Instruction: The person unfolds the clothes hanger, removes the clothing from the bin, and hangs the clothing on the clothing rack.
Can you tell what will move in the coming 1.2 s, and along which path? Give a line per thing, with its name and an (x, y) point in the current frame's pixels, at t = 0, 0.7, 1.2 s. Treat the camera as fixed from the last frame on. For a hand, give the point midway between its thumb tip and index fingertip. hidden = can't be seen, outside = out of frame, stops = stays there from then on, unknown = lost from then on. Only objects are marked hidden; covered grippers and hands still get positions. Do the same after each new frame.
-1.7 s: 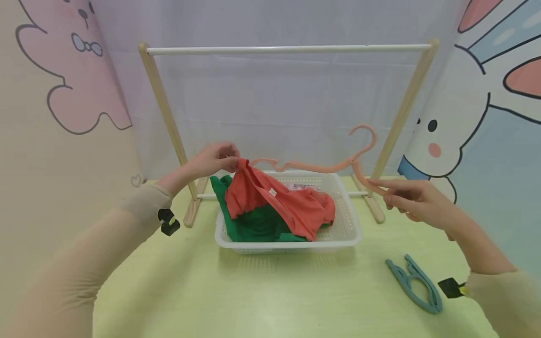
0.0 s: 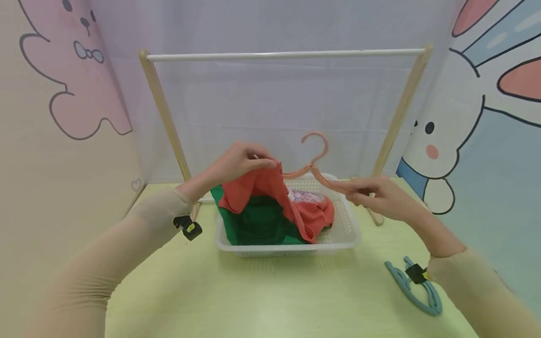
peach folding clothes hanger: (311, 167) (295, 153) (307, 150)
coral red T-shirt: (277, 192) (271, 181) (270, 179)
left hand: (274, 164) (285, 150) (268, 154)
right hand: (340, 191) (318, 183) (327, 182)

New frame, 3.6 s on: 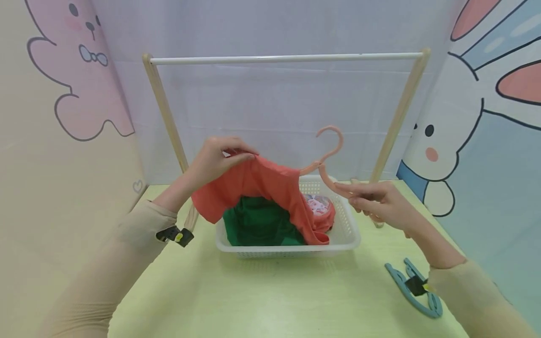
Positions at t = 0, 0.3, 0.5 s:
left hand: (253, 158) (255, 164) (263, 169)

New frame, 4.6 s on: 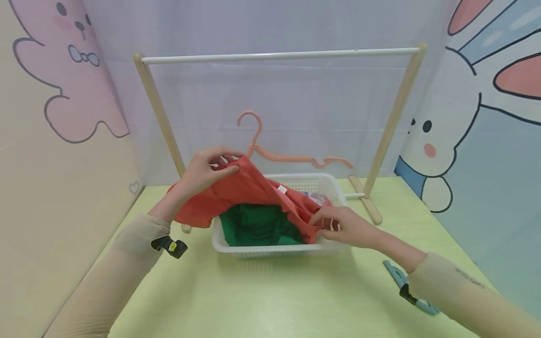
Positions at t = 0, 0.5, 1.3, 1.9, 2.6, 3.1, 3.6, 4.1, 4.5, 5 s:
peach folding clothes hanger: (254, 147) (248, 160) (249, 164) (253, 170) (257, 169) (254, 168) (253, 166) (251, 167) (249, 165) (242, 158)
coral red T-shirt: (249, 190) (258, 195) (260, 198) (263, 202) (261, 202) (259, 201) (258, 199) (257, 199) (256, 198) (257, 193)
left hand: (239, 163) (233, 174) (233, 180) (235, 185) (240, 184) (238, 182) (238, 180) (237, 179) (234, 179) (228, 172)
right hand: (311, 231) (337, 209) (350, 203) (353, 200) (336, 192) (316, 189) (302, 183) (299, 181) (319, 181) (340, 180)

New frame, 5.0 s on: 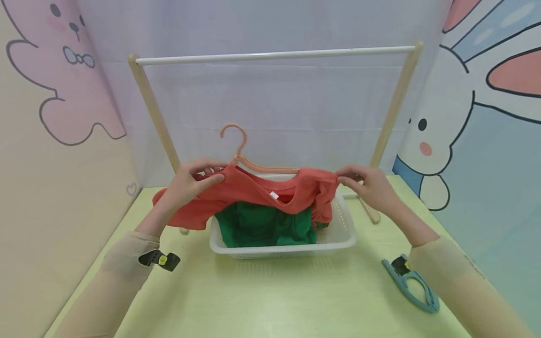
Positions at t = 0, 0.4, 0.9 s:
right hand: (335, 179) (344, 156) (329, 154)

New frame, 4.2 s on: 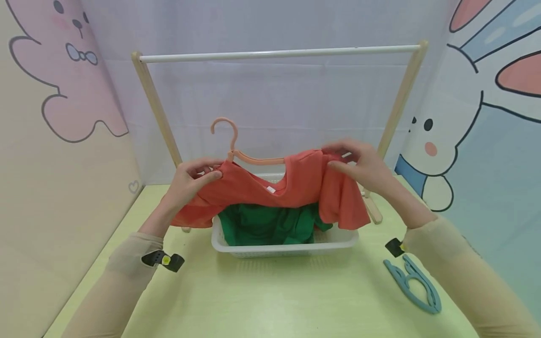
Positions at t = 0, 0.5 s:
right hand: (323, 156) (336, 156)

